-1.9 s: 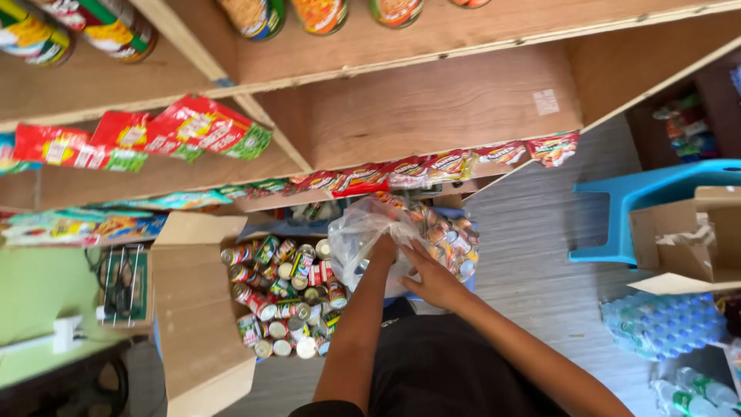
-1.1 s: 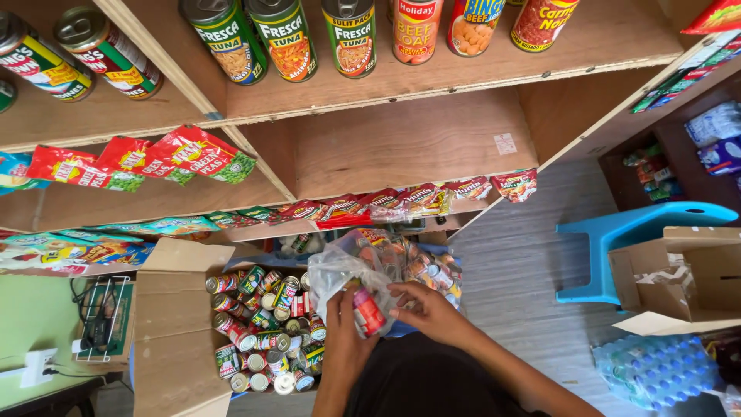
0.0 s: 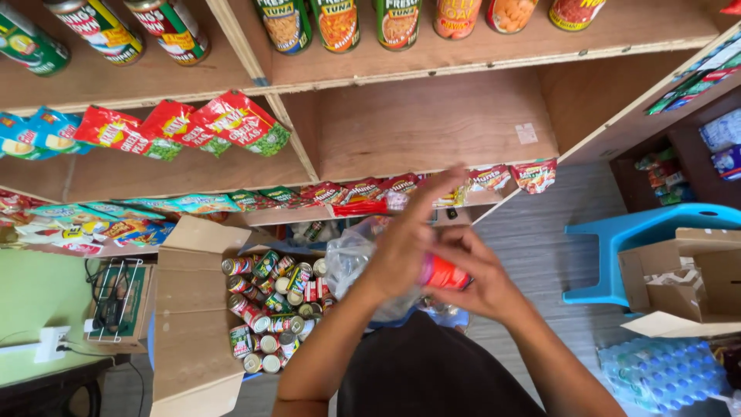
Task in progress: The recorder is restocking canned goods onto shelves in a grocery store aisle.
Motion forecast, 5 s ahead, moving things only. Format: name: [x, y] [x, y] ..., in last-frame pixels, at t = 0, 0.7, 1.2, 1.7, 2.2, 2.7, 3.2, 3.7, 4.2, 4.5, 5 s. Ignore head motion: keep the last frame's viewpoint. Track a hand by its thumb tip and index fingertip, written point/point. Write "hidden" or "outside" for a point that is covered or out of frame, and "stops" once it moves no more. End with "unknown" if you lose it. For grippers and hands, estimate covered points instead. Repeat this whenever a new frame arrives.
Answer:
Bingo beef loaf can: [443, 271] [423, 269] [417, 273] [444, 288] [437, 280] [433, 269] [434, 272] [446, 248] outside outside [533, 1]
left hand: [422, 232]/[455, 177] [362, 191]/[425, 176] [400, 253]/[403, 253] [432, 284]/[428, 273] [416, 253]/[420, 256] [427, 264]/[421, 256] [420, 289]/[447, 248] [353, 252]/[377, 234] [361, 254]/[377, 249] [355, 257]/[370, 253] [392, 258]/[396, 254]
right hand: [429, 292]/[430, 247] [414, 293]/[407, 255] [461, 246]/[425, 238] [490, 224]/[434, 227] [490, 281]/[442, 244] [448, 252]/[424, 242] [420, 277]/[415, 261] [452, 277]/[453, 227] outside outside [517, 22]/outside

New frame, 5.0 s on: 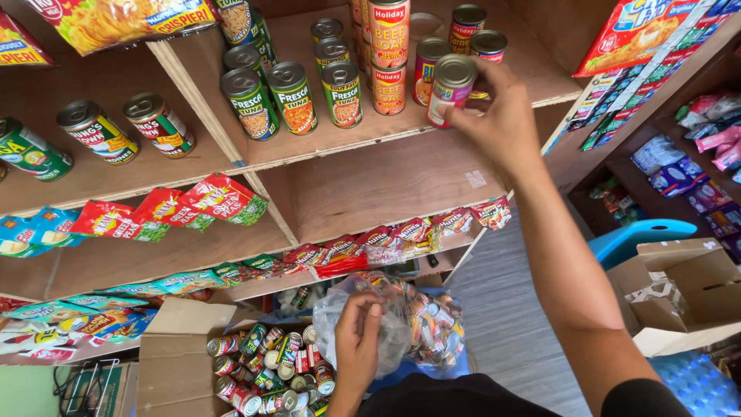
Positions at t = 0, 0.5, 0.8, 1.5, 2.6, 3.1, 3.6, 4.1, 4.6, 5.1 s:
Bingo beef loaf can: [450, 90] [439, 87] [433, 80] [432, 77] [437, 82] [436, 79] [430, 76] [428, 75] [427, 75] hidden
clear plastic bag of cans: [368, 324] [368, 324] [368, 324] [368, 324] [368, 324] [368, 324] [368, 324] [368, 324] [368, 324] [344, 295]
left hand: [377, 308]/[381, 304] [399, 310]/[398, 308] [398, 312]/[396, 309] [401, 317]/[398, 312] [410, 321]/[406, 317] [412, 320]/[408, 317] [413, 319]/[410, 317] [408, 321]/[404, 317] [408, 320]/[404, 316] [366, 330]/[368, 327]
right hand: [442, 105]/[462, 57] [430, 103]/[460, 60] [424, 93]/[450, 51] [424, 92]/[443, 50] [424, 95]/[444, 53] [426, 100]/[460, 50] [421, 96]/[450, 51] [449, 34]/[438, 32] [451, 35]/[434, 34] [411, 271]/[404, 267]

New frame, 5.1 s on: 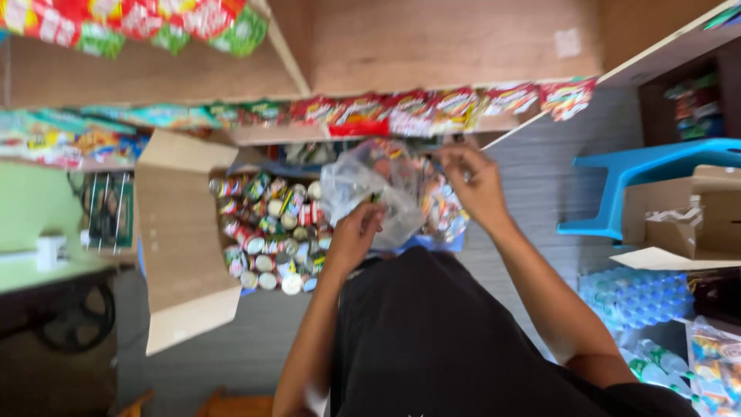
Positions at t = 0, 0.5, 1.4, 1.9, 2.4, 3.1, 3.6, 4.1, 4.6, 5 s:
Bingo beef loaf can: hidden hidden hidden [406, 230] [409, 239] [425, 240] [426, 215] [424, 229] [431, 219] [404, 212]
left hand: [380, 216]/[382, 212] [398, 239]/[402, 228] [393, 208]/[386, 181] [390, 222]/[389, 214] [363, 168]/[413, 175] [351, 195]/[406, 175] [405, 189]/[416, 196] [409, 190]/[430, 182] [405, 194]/[419, 200] [384, 185]/[393, 191]
right hand: [450, 163]/[442, 156] [415, 241]/[402, 223] [411, 237]/[404, 223] [398, 239]/[399, 206] [397, 251]/[406, 222] [418, 243]/[425, 216] [537, 171]/[481, 139] [453, 286]/[402, 203] [513, 172]/[443, 148] [554, 180]/[476, 152]

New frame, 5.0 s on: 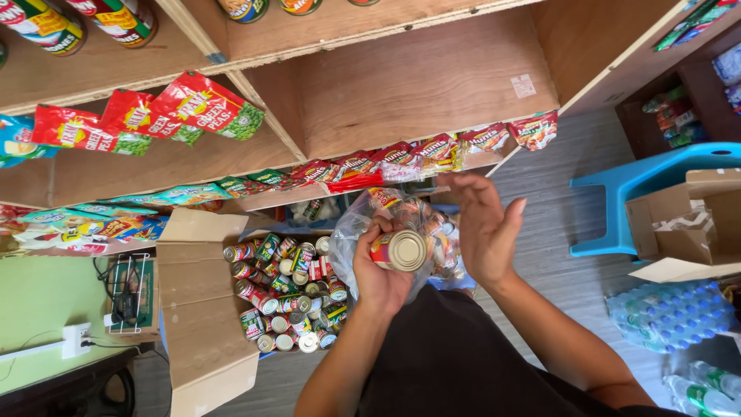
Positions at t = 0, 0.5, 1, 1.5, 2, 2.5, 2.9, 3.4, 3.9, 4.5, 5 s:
Bingo beef loaf can: [398, 250] [421, 238] [470, 132] [505, 95] outside outside outside outside outside outside outside
left hand: [376, 227]/[385, 231] [384, 241]/[391, 235] [462, 171]/[437, 122] [497, 144]/[455, 90] [449, 45]/[442, 0] [430, 39]/outside stops
right hand: [526, 202]/[453, 186] [422, 264]/[435, 204] [492, 156]/[512, 84] [517, 117]/[545, 28] outside outside outside outside outside outside outside

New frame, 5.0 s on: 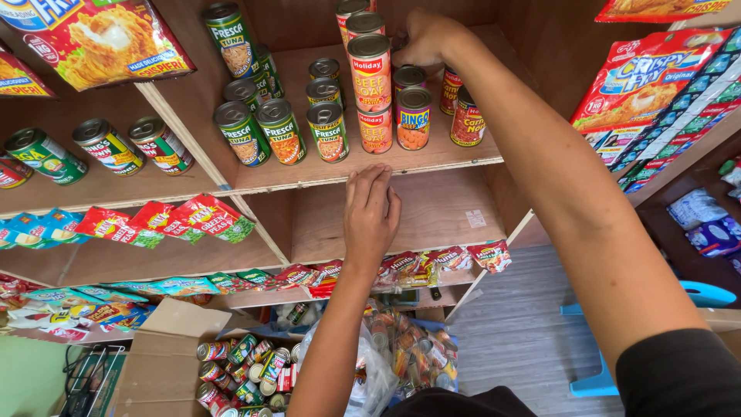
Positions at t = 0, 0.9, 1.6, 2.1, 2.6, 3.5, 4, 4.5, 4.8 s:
Bingo beef loaf can: hidden hidden hidden hidden hidden [393, 398] [392, 382] [380, 368] [408, 344]
clear plastic bag of cans: [367, 368] [367, 368] [345, 340] [344, 333] [349, 324] [363, 350] stops
left hand: [390, 190]/[388, 168] [373, 312]/[366, 318] [344, 340]/[348, 314] [370, 324]/[366, 312] [367, 340]/[362, 331] [380, 402]/[412, 376] [364, 349]/[403, 333] [325, 301]/[374, 293] [293, 307]/[342, 290]
right hand: [394, 64]/[400, 50] [429, 338]/[432, 340] [377, 368]/[370, 350] [370, 368]/[365, 350] [383, 371]/[376, 360] outside/[376, 389] [394, 403]/[384, 365] [379, 393]/[371, 348] [405, 379]/[395, 326]

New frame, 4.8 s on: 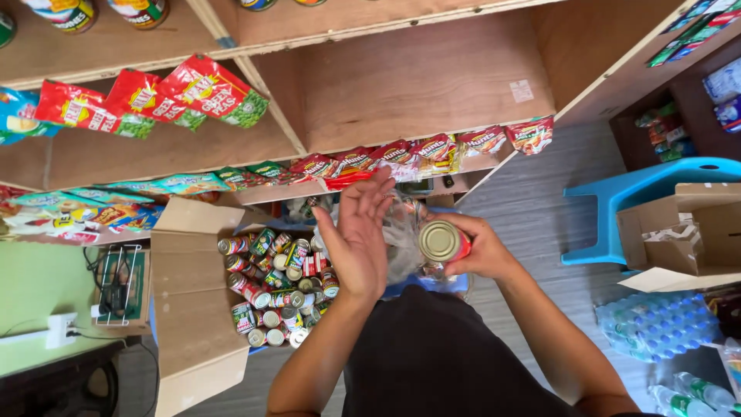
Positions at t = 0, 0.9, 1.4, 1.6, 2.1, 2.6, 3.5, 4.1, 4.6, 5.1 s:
Bingo beef loaf can: [445, 242] [439, 250] [440, 264] [454, 224] outside outside outside outside outside outside
left hand: [317, 206]/[375, 184] [403, 218]/[428, 221] [436, 251]/[437, 235] [448, 232]/[448, 190] [459, 75]/[446, 20] [455, 57]/outside [449, 47]/outside [445, 47]/outside stops
right hand: [443, 277]/[428, 223] [493, 245]/[460, 193] [455, 224]/[425, 214] [452, 241]/[440, 199] outside outside outside outside outside outside

